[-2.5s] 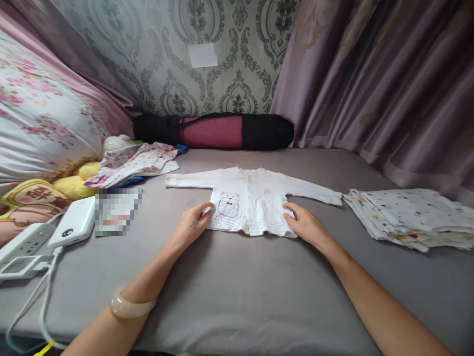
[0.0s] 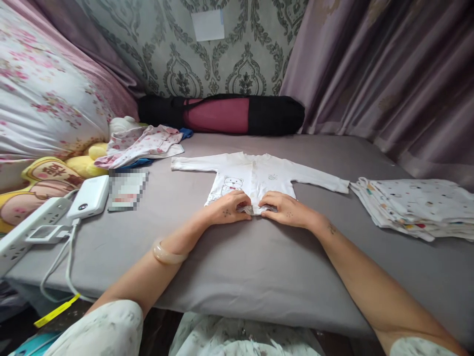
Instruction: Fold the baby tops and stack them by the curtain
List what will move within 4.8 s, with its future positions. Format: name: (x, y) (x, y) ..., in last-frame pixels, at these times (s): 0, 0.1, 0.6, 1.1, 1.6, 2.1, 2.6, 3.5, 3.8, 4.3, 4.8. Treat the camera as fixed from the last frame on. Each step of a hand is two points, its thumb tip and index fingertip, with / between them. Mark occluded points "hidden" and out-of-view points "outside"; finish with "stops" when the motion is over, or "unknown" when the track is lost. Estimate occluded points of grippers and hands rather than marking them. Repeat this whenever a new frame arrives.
left hand: (253, 218)/(250, 209) (253, 214)/(249, 209) (257, 202)/(253, 208) (250, 195)/(250, 200) (253, 206)/(257, 199) (255, 210)/(256, 196) (248, 198)/(245, 185) (241, 194)/(234, 182) (241, 195)/(233, 181) (242, 197)/(233, 182) (241, 193)/(233, 182)
right hand: (263, 212)/(259, 212) (263, 202)/(263, 208) (265, 188)/(263, 194) (261, 207)/(265, 215) (288, 206)/(299, 212) (295, 208)/(297, 204) (283, 187)/(281, 185) (252, 178)/(255, 170) (231, 166)/(236, 159) (225, 159)/(233, 153) (232, 152)/(236, 148)

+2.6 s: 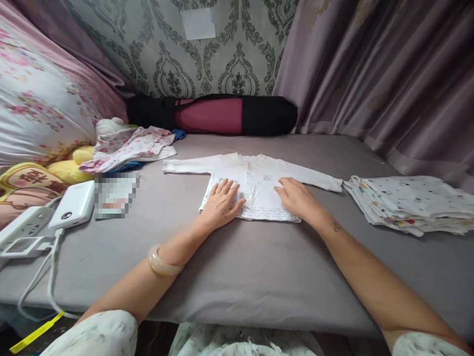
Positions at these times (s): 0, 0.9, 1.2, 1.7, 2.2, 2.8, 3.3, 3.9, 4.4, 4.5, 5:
left hand: (243, 200)/(240, 187) (236, 196)/(229, 184) (237, 196)/(228, 183) (238, 199)/(228, 184) (236, 194)/(228, 184) (239, 197)/(227, 184) (236, 196)/(230, 185) stops
right hand: (278, 188)/(277, 185) (247, 180)/(249, 171) (226, 168)/(231, 160) (219, 160)/(228, 154) (226, 153)/(230, 149) (251, 160)/(260, 155) (238, 173)/(244, 164) (230, 173)/(234, 164) (241, 183)/(244, 171) (243, 189)/(246, 177) (265, 175)/(264, 164)

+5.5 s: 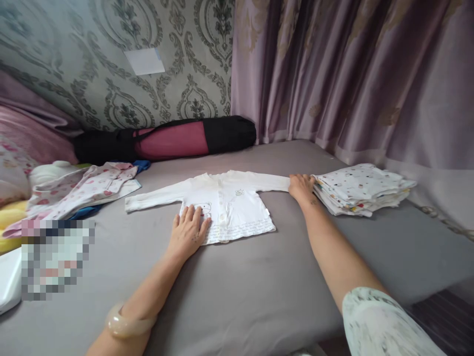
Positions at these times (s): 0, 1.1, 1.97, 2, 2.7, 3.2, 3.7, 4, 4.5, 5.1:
left hand: (207, 220)/(201, 209) (206, 216)/(202, 209) (254, 182)/(254, 178) (255, 182)/(254, 178) (263, 188)/(253, 173) (214, 176)/(214, 179) (210, 175)/(207, 176) (214, 183)/(216, 179) (206, 184)/(210, 180) (204, 186)/(209, 182)
right hand: (294, 183)/(290, 181) (265, 159)/(265, 153) (285, 156)/(285, 156) (284, 156)/(285, 156) (266, 154)/(264, 154) (241, 159)/(241, 162) (223, 167)/(222, 171) (252, 158)/(248, 159) (232, 177)/(233, 174) (230, 178)/(238, 174)

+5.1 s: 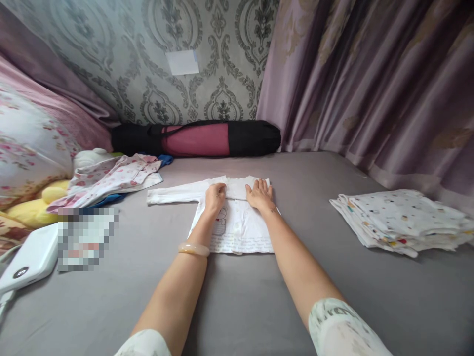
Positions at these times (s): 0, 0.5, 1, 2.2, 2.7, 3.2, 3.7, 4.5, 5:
left hand: (222, 189)/(226, 186) (221, 191)/(227, 187) (234, 192)/(236, 184) (236, 192)/(229, 184) (208, 181)/(204, 176) (166, 189)/(161, 188) (159, 195)/(150, 196) (147, 181)/(143, 181) (158, 169)/(156, 169)
right hand: (248, 185)/(257, 181) (254, 186)/(265, 181) (238, 192)/(236, 182) (255, 187)/(265, 181) (244, 187)/(249, 180) (222, 195)/(226, 185) (221, 189)/(224, 191) (201, 189)/(206, 184) (191, 197)/(205, 180)

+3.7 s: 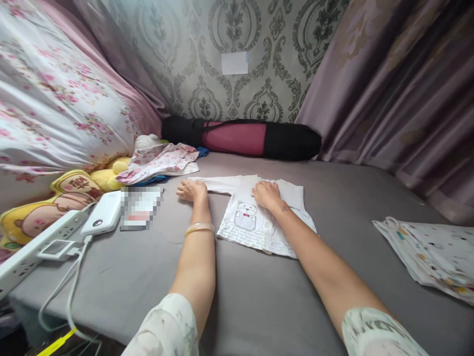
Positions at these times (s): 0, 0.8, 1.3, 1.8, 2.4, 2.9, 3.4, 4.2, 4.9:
left hand: (196, 183)/(188, 182) (190, 169)/(186, 168) (201, 159)/(199, 159) (225, 153)/(221, 155) (262, 167)/(262, 170) (242, 189)/(246, 176) (245, 186)/(244, 178) (260, 189)/(259, 182) (254, 186)/(246, 180)
right hand: (253, 188)/(254, 191) (234, 185)/(238, 181) (224, 191)/(237, 176) (260, 172)/(257, 176) (284, 176)/(268, 181) (275, 185)/(271, 184) (285, 191)/(284, 190) (263, 192)/(261, 183) (272, 190)/(277, 184)

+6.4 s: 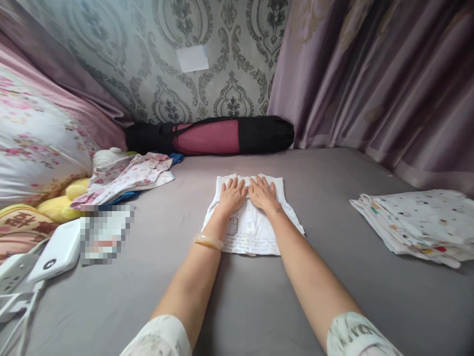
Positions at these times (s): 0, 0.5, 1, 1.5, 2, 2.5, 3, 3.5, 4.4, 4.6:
white baby top with bear patch: (251, 215) (251, 215) (251, 215) (251, 215) (251, 215) (251, 215) (251, 214) (252, 211) (250, 190) (251, 191)
left hand: (246, 188)/(244, 181) (240, 186)/(236, 180) (240, 190)/(237, 183) (233, 226)/(233, 208) (240, 261)/(246, 245) (204, 250)/(214, 248) (197, 246)/(216, 240) (210, 222)/(212, 219) (217, 181)/(219, 178) (217, 182)/(218, 179)
right hand: (251, 186)/(250, 179) (244, 188)/(242, 181) (244, 192)/(243, 183) (256, 238)/(249, 221) (257, 285)/(241, 261) (306, 254)/(296, 252) (316, 256)/(290, 245) (300, 224)/(290, 222) (283, 181)/(277, 178) (282, 183)/(278, 179)

